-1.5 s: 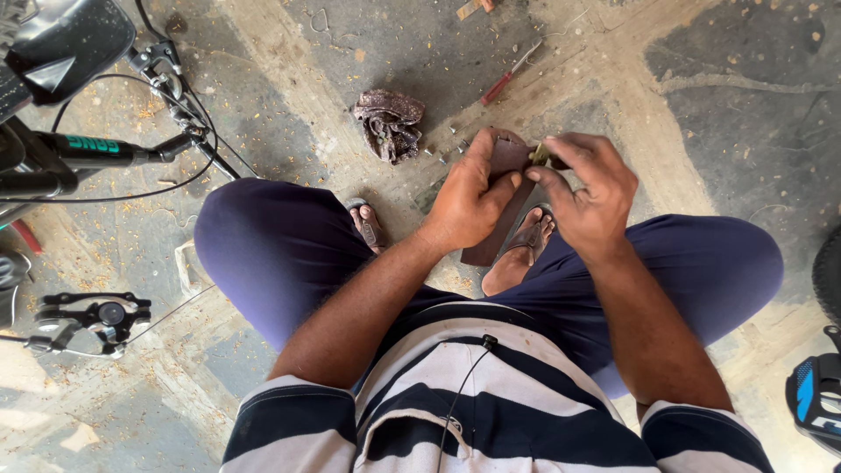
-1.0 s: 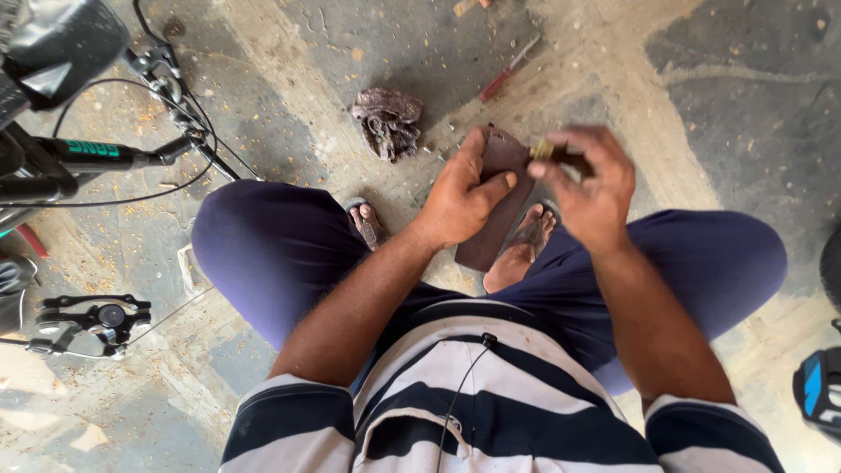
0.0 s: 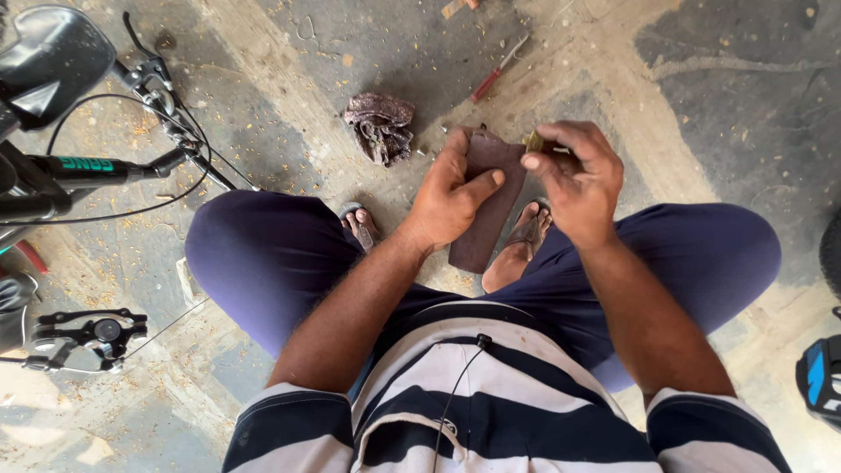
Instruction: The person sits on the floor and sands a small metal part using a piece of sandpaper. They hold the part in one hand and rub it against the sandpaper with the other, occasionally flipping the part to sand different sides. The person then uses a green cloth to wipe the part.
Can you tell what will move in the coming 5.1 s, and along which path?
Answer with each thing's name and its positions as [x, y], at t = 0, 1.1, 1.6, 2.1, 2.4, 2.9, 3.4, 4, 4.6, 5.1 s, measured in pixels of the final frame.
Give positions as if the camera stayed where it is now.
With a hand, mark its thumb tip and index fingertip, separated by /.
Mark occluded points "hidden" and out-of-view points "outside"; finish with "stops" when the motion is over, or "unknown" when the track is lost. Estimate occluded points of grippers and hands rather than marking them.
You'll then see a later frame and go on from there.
small metal part: [535, 142] [528, 159] [532, 150] [561, 139] [562, 141] [558, 141] [543, 147] [530, 161] [537, 153] [538, 151]
right hand: [523, 164]/[538, 138] [521, 168]/[534, 140] [522, 170]/[533, 142] [578, 151]/[572, 117] [573, 151]/[570, 116] [565, 153]/[570, 122] [539, 168]/[554, 156] [531, 177]/[536, 159] stops

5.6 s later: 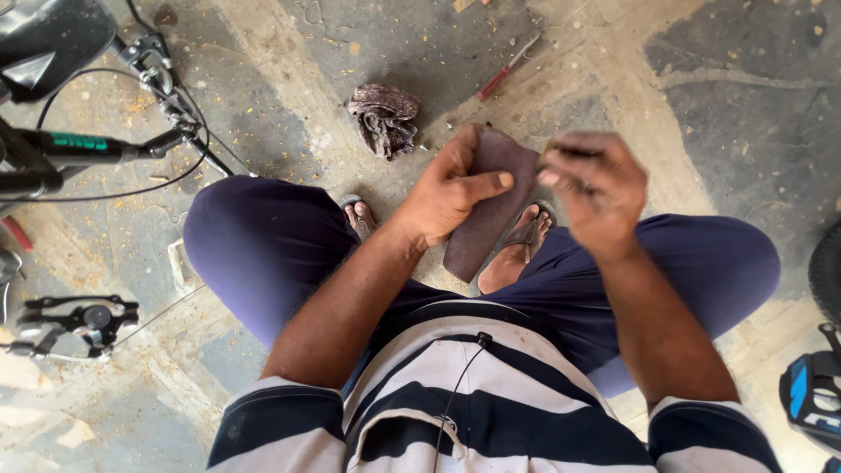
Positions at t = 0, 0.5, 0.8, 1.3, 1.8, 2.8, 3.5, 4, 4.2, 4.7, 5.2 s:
brown sandpaper with green backing: [490, 206] [487, 205] [485, 202] [488, 196] [492, 199] [500, 202] [540, 187] [561, 178] [577, 168] [557, 169] [550, 169]
small metal part: [548, 155] [538, 167] [532, 174] [580, 146] [577, 140] [517, 147] [512, 144] [505, 139] [509, 142] [522, 152] [522, 152]
left hand: [506, 177]/[504, 146] [506, 180]/[507, 153] [504, 173]/[505, 146] [503, 166]/[500, 140] [507, 170]/[504, 141] [513, 158]/[521, 152] [507, 152]/[516, 146] [505, 151]/[504, 118] [510, 152]/[520, 124] [517, 158]/[533, 135] [516, 162]/[537, 140]
right hand: [537, 175]/[544, 161] [542, 178]/[547, 165] [531, 185]/[537, 173] [600, 151]/[591, 132] [603, 143]/[591, 138] [530, 180]/[545, 142] [549, 165]/[540, 166] [569, 160]/[563, 135] [561, 162]/[571, 154] [547, 151]/[550, 152] [537, 153]/[551, 158]

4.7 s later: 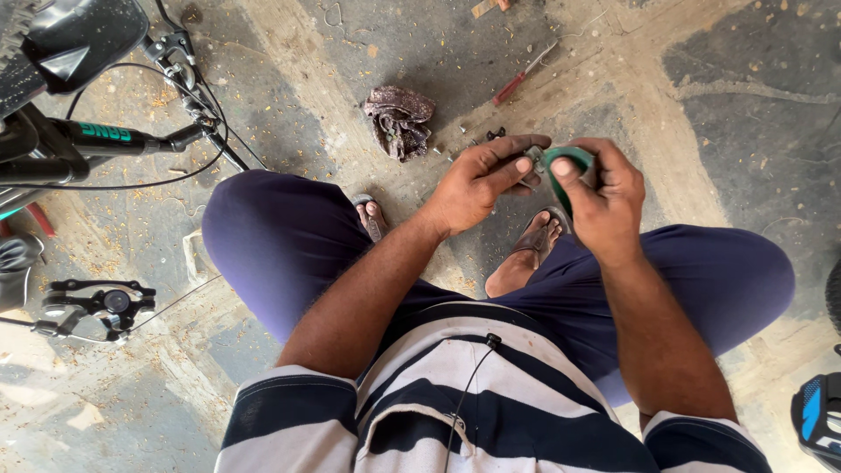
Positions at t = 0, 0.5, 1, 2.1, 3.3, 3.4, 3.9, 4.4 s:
brown sandpaper with green backing: [569, 176] [562, 176] [563, 177] [572, 185] [607, 180] [595, 181] [591, 185] [583, 188]
left hand: [530, 163]/[547, 141] [528, 167]/[550, 146] [527, 166]/[546, 154] [525, 165]/[546, 148] [528, 164]/[550, 146] [531, 168]/[552, 147] [532, 171]/[550, 150] [535, 174]/[554, 156]
right hand: [560, 158]/[563, 158] [550, 159]/[564, 165] [551, 158]/[574, 169] [555, 158]/[580, 169] [583, 164]/[580, 163] [571, 168]/[573, 172] [564, 168]/[582, 183] [556, 171]/[575, 188]

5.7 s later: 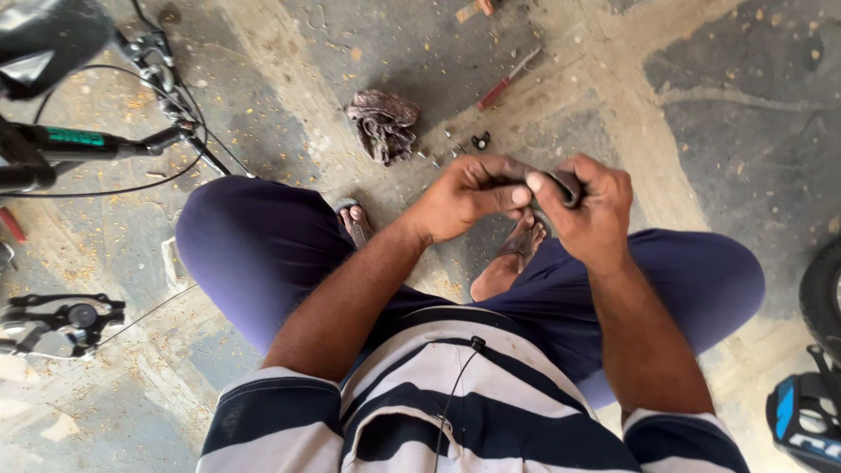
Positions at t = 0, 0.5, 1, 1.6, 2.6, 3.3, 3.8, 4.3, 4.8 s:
brown sandpaper with green backing: [562, 192] [593, 194] [571, 196] [576, 195] [564, 194] [562, 192] [562, 196] [564, 186] [567, 185]
left hand: [519, 192]/[537, 180] [507, 178]/[526, 158] [514, 188]/[537, 166] [515, 186]/[536, 167] [519, 187]/[538, 170] [516, 185]/[535, 166] [519, 193]/[539, 173] [517, 187]/[533, 163] [518, 187]/[533, 163]
right hand: [538, 176]/[560, 193] [564, 176]/[580, 194] [545, 178]/[561, 192] [546, 178]/[561, 193] [537, 179]/[553, 194] [537, 179]/[553, 194] [534, 180]/[556, 196] [537, 173]/[554, 196] [540, 173]/[554, 193]

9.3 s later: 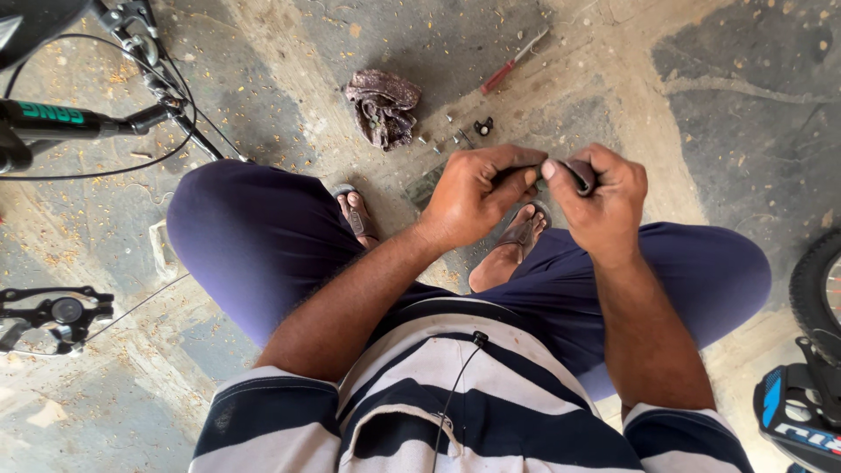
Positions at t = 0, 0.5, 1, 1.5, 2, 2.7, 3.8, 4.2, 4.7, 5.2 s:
brown sandpaper with green backing: [576, 177] [579, 177] [576, 172] [573, 171] [574, 170] [576, 169] [584, 178] [561, 174] [494, 106] [469, 117]
small metal part: [540, 171] [536, 167] [540, 168] [537, 169] [538, 167] [537, 166] [534, 158] [529, 173] [407, 29] [409, 16]
left hand: [530, 175]/[541, 159] [525, 166]/[536, 152] [524, 170]/[539, 154] [524, 169]/[537, 155] [526, 168]/[535, 154] [525, 167]/[536, 153] [517, 163]/[534, 141] [521, 172]/[532, 152] [385, 43]/[392, 13] [391, 32]/outside
right hand: [550, 166]/[567, 185] [551, 165]/[573, 186] [550, 163]/[571, 187] [546, 164]/[565, 183] [546, 162]/[566, 183] [546, 163]/[564, 186] [554, 165]/[570, 186] [536, 162]/[556, 179] [482, 111]/[498, 100] [363, 128]/[356, 87]

